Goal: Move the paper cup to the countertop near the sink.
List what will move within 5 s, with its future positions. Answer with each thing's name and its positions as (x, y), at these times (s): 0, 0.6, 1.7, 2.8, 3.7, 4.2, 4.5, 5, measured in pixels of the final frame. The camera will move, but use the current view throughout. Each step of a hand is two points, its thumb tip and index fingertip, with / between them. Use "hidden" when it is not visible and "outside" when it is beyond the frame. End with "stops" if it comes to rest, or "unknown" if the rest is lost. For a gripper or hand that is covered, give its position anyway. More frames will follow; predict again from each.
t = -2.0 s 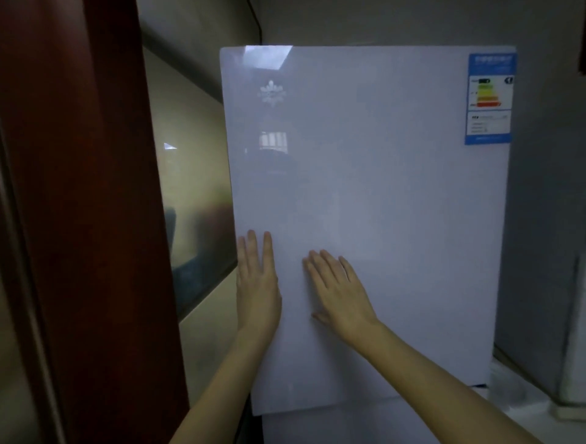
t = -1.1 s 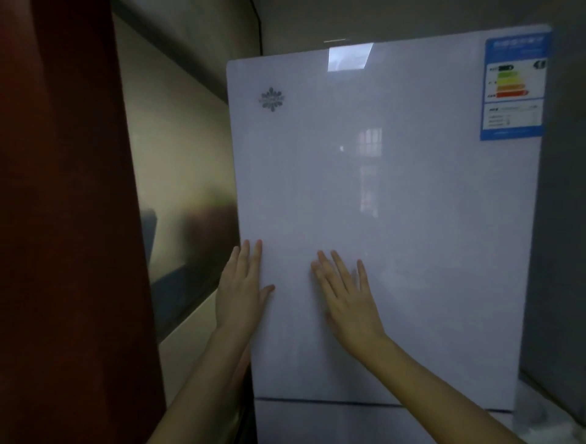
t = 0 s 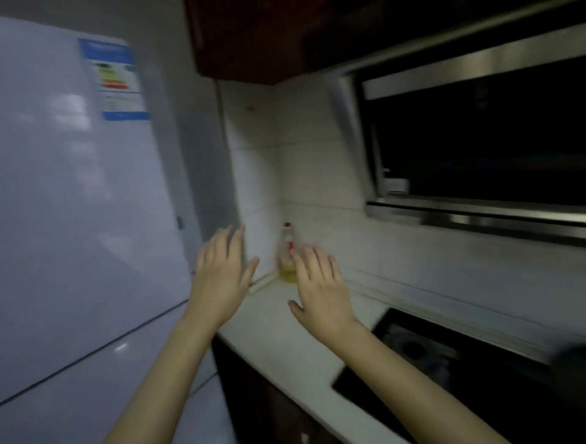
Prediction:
left hand: (255, 256)/(238, 230) outside unknown
right hand: (291, 311)/(299, 255) outside unknown

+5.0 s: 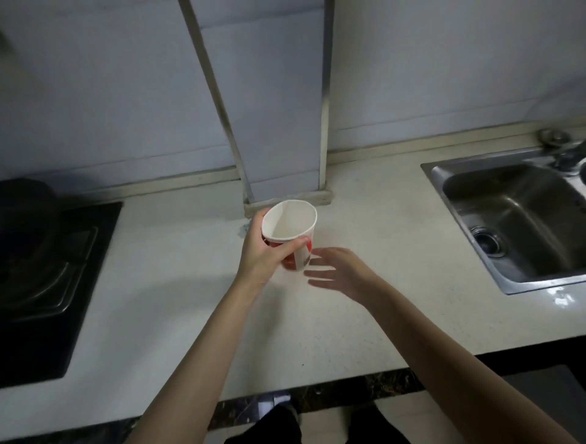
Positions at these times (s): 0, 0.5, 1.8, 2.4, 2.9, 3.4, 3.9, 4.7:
red and white paper cup: (291, 234) (320, 185) outside outside outside outside outside outside
left hand: (304, 240)/(282, 212) (334, 195)/(318, 151) unknown
right hand: (314, 254)/(311, 256) (339, 215)/(329, 221) outside outside outside outside outside outside

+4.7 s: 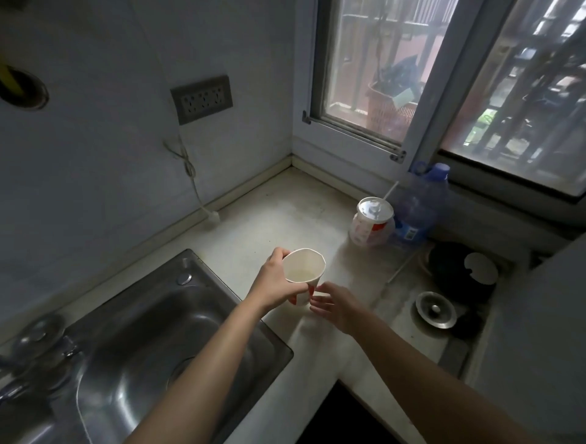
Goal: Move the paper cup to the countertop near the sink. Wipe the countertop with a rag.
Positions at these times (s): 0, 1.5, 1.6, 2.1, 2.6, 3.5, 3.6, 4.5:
red and white paper cup: (302, 275) (261, 338) (261, 338) (261, 338) hidden hidden hidden hidden
left hand: (308, 287)/(292, 261) outside outside unknown
right hand: (316, 291)/(311, 293) outside outside outside unknown

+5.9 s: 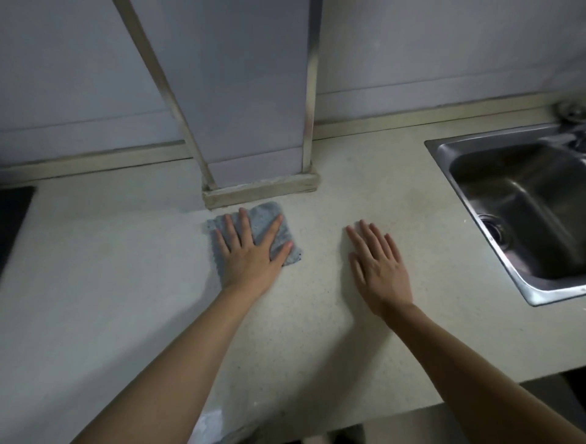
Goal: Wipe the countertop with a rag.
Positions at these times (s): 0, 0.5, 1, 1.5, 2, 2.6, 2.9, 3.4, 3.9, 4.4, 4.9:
blue rag: (255, 242) (219, 315) (277, 299) (206, 302) (247, 352) (276, 309) (198, 334) (239, 297) (194, 335) (222, 363) (50, 399)
left hand: (289, 241)/(274, 211) (258, 326)/(244, 291) (326, 312)/(308, 272) (254, 299)/(230, 264) (295, 373)/(292, 329) (315, 301)/(304, 272) (239, 329)/(228, 295) (284, 290)/(266, 258) (236, 326)/(218, 294) (253, 384)/(260, 348) (61, 411)/(70, 366)
right hand: (354, 253)/(354, 226) (354, 258)/(356, 229) (353, 296)/(346, 264) (349, 296)/(345, 263) (350, 299)/(347, 265) (353, 293)/(346, 263) (355, 294)/(351, 263) (353, 290)/(349, 259) (351, 294)/(348, 263) (272, 317)/(265, 279) (166, 352)/(172, 311)

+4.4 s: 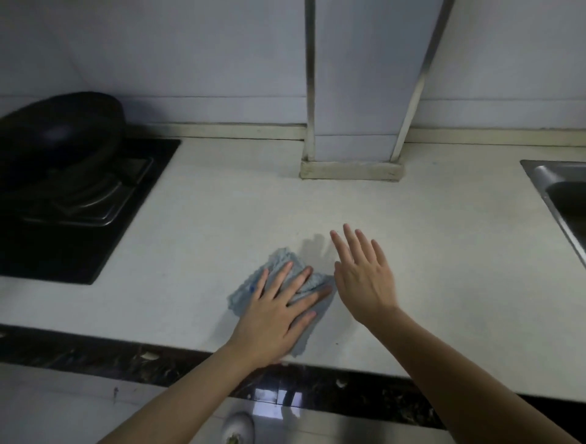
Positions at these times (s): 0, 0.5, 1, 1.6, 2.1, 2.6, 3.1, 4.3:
blue rag: (282, 298) (147, 277) (185, 248) (181, 231) (165, 236) (201, 197) (187, 208) (189, 189)
left hand: (310, 310)/(321, 286) (172, 279)/(183, 253) (211, 251)/(221, 225) (209, 231)/(214, 208) (188, 249)/(202, 226) (226, 194)/(226, 174) (207, 218)/(214, 195) (208, 192)/(214, 174)
right hand: (337, 263)/(339, 231) (250, 264)/(258, 239) (249, 264)/(256, 239) (248, 264)/(255, 238) (249, 256)/(257, 234) (264, 217)/(274, 196) (266, 215)/(275, 195) (259, 187)/(265, 169)

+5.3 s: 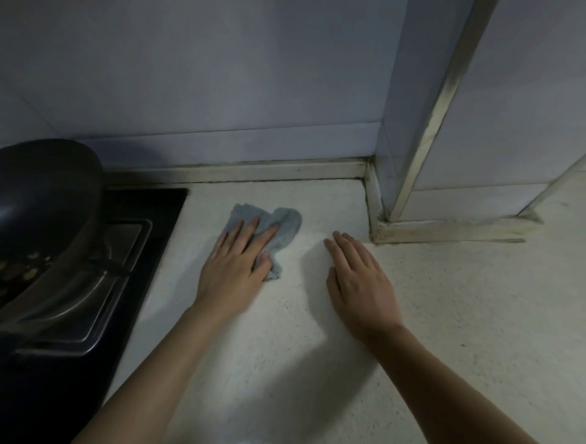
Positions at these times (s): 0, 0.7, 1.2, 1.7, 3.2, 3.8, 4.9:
blue rag: (256, 241) (308, 205) (289, 225) (233, 217) (249, 301) (377, 397) (444, 421)
left hand: (266, 252)/(272, 223) (328, 213)/(336, 190) (303, 236)/(312, 212) (257, 219)/(248, 191) (281, 308)/(278, 268) (418, 427)/(422, 369) outside/(482, 373)
right hand: (331, 266)/(333, 240) (332, 264)/(332, 237) (332, 264)/(332, 237) (332, 264)/(332, 236) (400, 340)/(407, 296) (518, 354)/(512, 305) (520, 352)/(515, 302)

